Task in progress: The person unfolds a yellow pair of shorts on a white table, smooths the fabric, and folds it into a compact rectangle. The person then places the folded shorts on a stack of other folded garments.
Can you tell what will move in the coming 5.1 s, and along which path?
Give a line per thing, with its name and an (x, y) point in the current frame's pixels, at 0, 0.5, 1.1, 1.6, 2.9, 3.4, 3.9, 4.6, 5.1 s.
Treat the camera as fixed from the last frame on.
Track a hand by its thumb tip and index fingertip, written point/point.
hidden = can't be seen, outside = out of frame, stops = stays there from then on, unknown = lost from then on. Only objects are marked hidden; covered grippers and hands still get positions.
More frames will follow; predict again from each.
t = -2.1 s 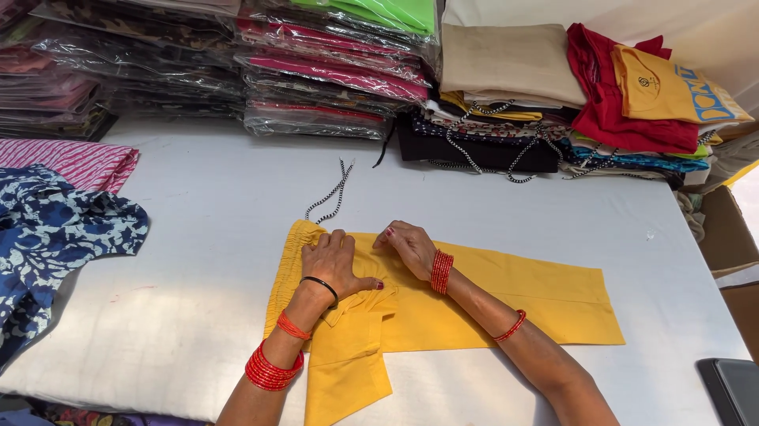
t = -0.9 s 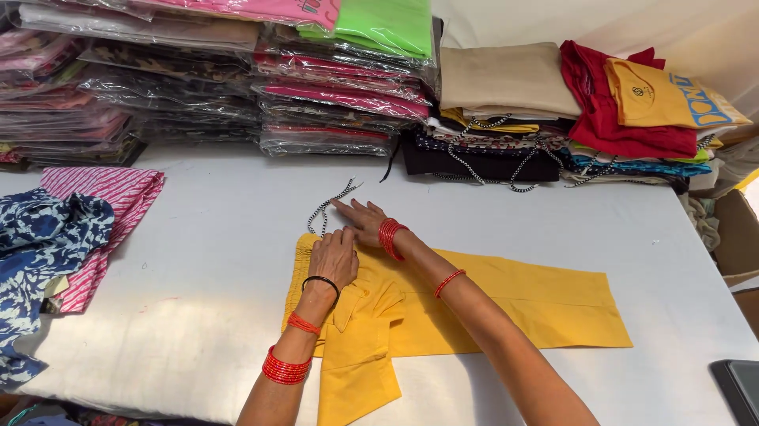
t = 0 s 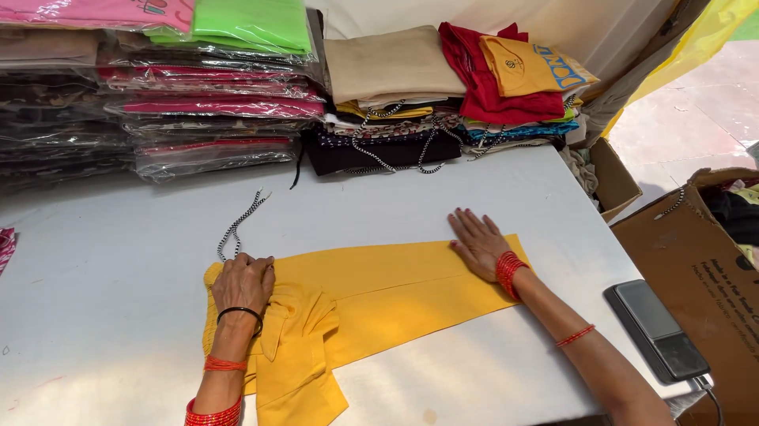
left hand: (271, 265)/(264, 267) (267, 267)/(262, 261) (268, 266)/(264, 260) (272, 266)/(270, 256) (417, 352)/(409, 308) (406, 411)/(387, 366) outside/(263, 417) (312, 334)/(299, 326) (371, 266)/(363, 233)
right hand: (452, 243)/(451, 214) (490, 232)/(502, 211) (408, 287)/(409, 247) (498, 256)/(510, 225) (488, 250)/(495, 219) (494, 250)/(500, 222) (462, 282)/(452, 253) (397, 348)/(377, 318) (400, 334)/(386, 304)

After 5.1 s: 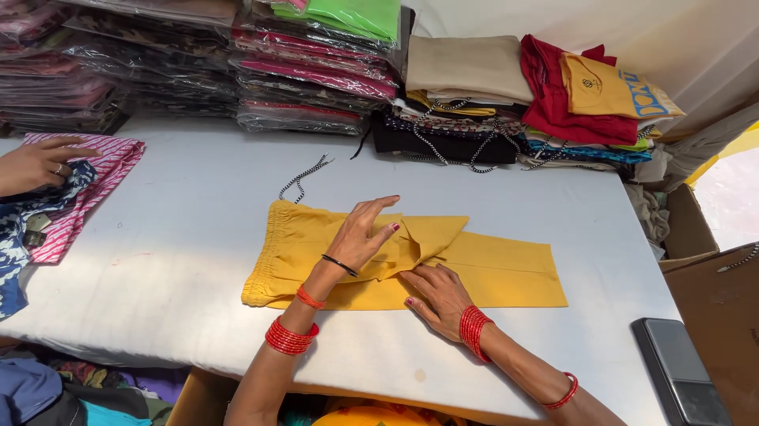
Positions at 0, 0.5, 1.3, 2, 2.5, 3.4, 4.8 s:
left hand: (395, 227)/(395, 198) (316, 304)/(311, 280) (300, 293)/(304, 282) (293, 288)/(298, 274) (279, 290)/(292, 274) (271, 290)/(277, 277) (263, 287)/(270, 286)
right hand: (409, 301)/(404, 272) (414, 235)/(420, 208) (516, 197)/(515, 190) (569, 249)/(570, 253) (561, 280)/(565, 280) (555, 287)/(567, 278) (554, 288)/(561, 276)

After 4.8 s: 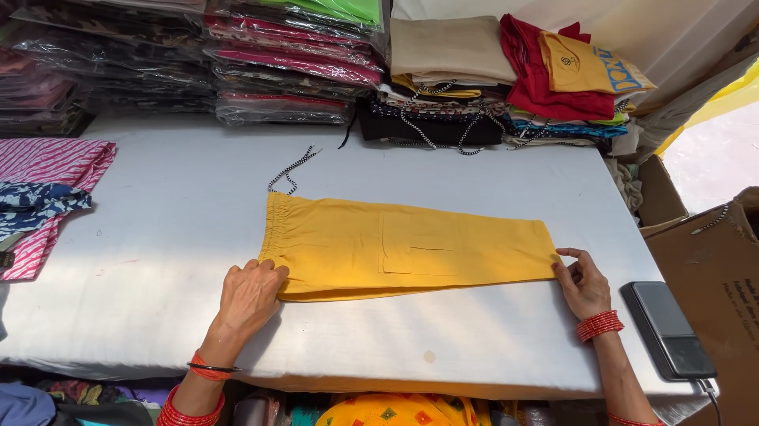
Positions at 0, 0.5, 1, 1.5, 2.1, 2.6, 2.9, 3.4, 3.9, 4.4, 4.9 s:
left hand: (265, 286)/(273, 284) (293, 288)/(293, 272) (400, 237)/(398, 211) (311, 223)/(297, 197) (413, 280)/(420, 246) (429, 332)/(449, 297) (437, 337)/(466, 309) (428, 319)/(430, 309) (328, 233)/(312, 204) (324, 229)/(308, 202) (349, 227)/(335, 195)
right hand: (555, 266)/(560, 254) (550, 256)/(568, 245) (397, 248)/(402, 214) (506, 230)/(520, 205) (451, 223)/(451, 193) (355, 245)/(339, 214) (342, 218)/(331, 192) (345, 213)/(340, 180) (355, 256)/(358, 223) (490, 232)/(499, 204) (501, 230)/(520, 197)

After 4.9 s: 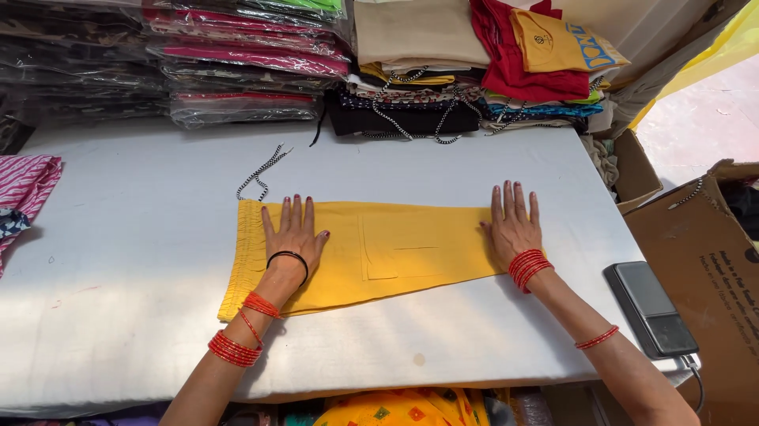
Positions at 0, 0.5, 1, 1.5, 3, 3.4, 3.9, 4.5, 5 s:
yellow drawstring shorts: (379, 251) (379, 251) (379, 251) (387, 256) (386, 214) (380, 238) stops
left hand: (325, 232)/(308, 199) (362, 289)/(356, 250) (305, 242)/(291, 247) (276, 222)/(272, 209) (231, 251)/(244, 243) (234, 304)/(251, 291) (269, 295)/(265, 288) (261, 306)/(263, 303) (283, 290)/(278, 292)
right hand: (481, 222)/(498, 186) (444, 244)/(447, 211) (504, 224)/(508, 199) (505, 222)/(508, 208) (529, 226)/(531, 220) (544, 250)/(524, 242) (484, 227)/(473, 213) (472, 228)/(471, 208) (463, 225)/(460, 205)

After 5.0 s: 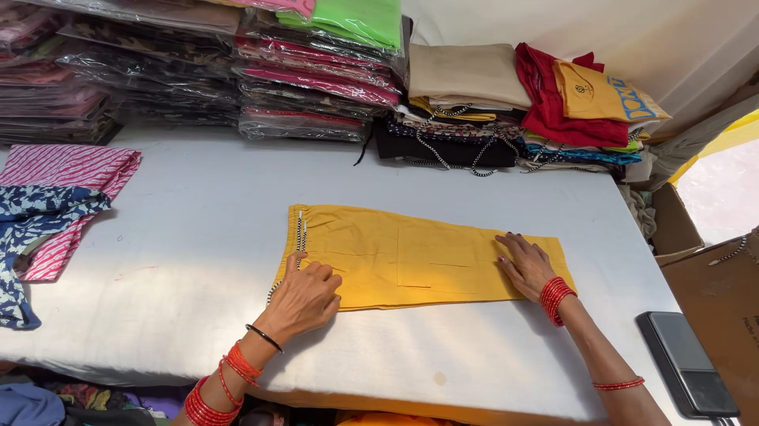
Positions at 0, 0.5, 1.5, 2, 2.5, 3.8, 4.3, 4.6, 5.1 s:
yellow drawstring shorts: (417, 260) (418, 260) (418, 260) (418, 260) (415, 257) (405, 246) stops
left hand: (326, 295)/(321, 297) (360, 309)/(357, 306) (341, 304)/(344, 276) (326, 321)/(328, 304) (324, 312)/(319, 306) (429, 359)/(448, 322) (441, 314)/(450, 284) (447, 322)/(460, 282) (453, 350)/(476, 310)
right hand: (501, 257)/(499, 238) (358, 252)/(352, 226) (327, 266)/(321, 237) (303, 214)/(308, 186) (310, 219)/(307, 186) (357, 192)/(358, 173) (405, 257)/(389, 239) (401, 235)/(393, 209) (406, 187)/(415, 168)

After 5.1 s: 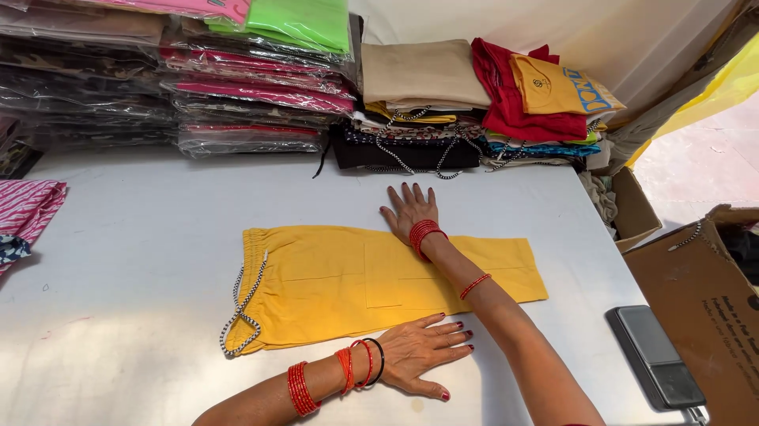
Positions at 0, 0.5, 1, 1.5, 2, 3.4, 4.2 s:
left hand: (448, 397)/(467, 347) (441, 331)/(449, 299) (449, 340)/(463, 314) (415, 270)/(415, 249) (409, 277)/(397, 245) (401, 272)/(393, 243) (396, 282)/(393, 253)
right hand: (382, 210)/(389, 187) (435, 282)/(424, 256) (486, 214)/(495, 191) (417, 256)/(429, 222) (508, 258)/(522, 234) (519, 240)/(534, 218) (400, 289)/(408, 254)

